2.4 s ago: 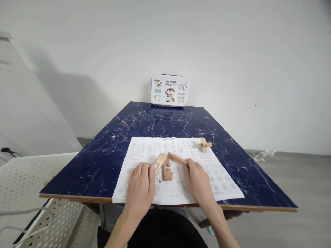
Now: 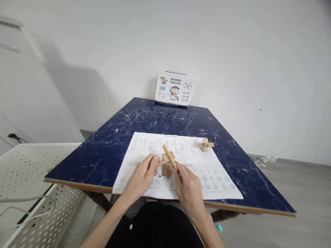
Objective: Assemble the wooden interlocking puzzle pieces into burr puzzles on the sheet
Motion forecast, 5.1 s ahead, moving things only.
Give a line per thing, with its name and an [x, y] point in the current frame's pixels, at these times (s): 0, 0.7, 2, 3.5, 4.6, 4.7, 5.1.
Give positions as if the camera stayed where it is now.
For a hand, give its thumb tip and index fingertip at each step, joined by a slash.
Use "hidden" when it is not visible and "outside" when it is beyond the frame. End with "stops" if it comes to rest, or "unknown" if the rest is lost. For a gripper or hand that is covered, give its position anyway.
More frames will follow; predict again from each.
notched wooden puzzle piece: [166, 159] [166, 160] [170, 159] [168, 155] [158, 149] stops
slotted wooden puzzle piece: [170, 157] [169, 158] [168, 159] [161, 160] [151, 154] stops
darker notched wooden puzzle piece: [167, 169] [167, 169] hidden hidden [163, 168] [163, 168] [172, 163]
left hand: [159, 158]/[155, 169] [158, 159]/[157, 170] [167, 163]/[167, 172] [159, 159]/[160, 164] [146, 151]/[149, 160] [146, 152]/[149, 160] [148, 152]/[151, 161]
right hand: [175, 170]/[171, 166] [175, 171]/[171, 171] [176, 169]/[172, 165] [168, 162]/[162, 172] [158, 177]/[164, 172] [157, 178]/[165, 173] [169, 167]/[175, 166]

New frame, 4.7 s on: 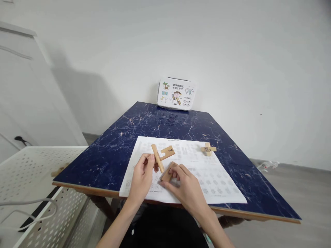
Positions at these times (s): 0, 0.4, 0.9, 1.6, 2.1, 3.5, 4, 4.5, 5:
notched wooden puzzle piece: [165, 154] [167, 155] [173, 165] [168, 176] [167, 177] [207, 162] [215, 164] stops
slotted wooden puzzle piece: [158, 158] [160, 159] [165, 165] [162, 170] [160, 170] [208, 163] [214, 162] stops
darker notched wooden puzzle piece: [169, 172] [178, 167] [186, 149] [168, 162] [164, 166] [211, 162] [216, 162] stops
left hand: [153, 156]/[156, 164] [156, 156]/[158, 165] [161, 160]/[164, 166] [159, 160]/[162, 167] [159, 161]/[162, 167] [137, 167]/[139, 164] [140, 169]/[137, 163] [143, 158]/[140, 151] [156, 140]/[153, 136]
right hand: [163, 182]/[170, 177] [175, 170]/[180, 170] [193, 147]/[187, 150] [171, 152]/[171, 157] [165, 159]/[164, 161] [215, 166]/[213, 167] [213, 170]/[221, 163] [193, 168]/[191, 171] [197, 167]/[193, 170]

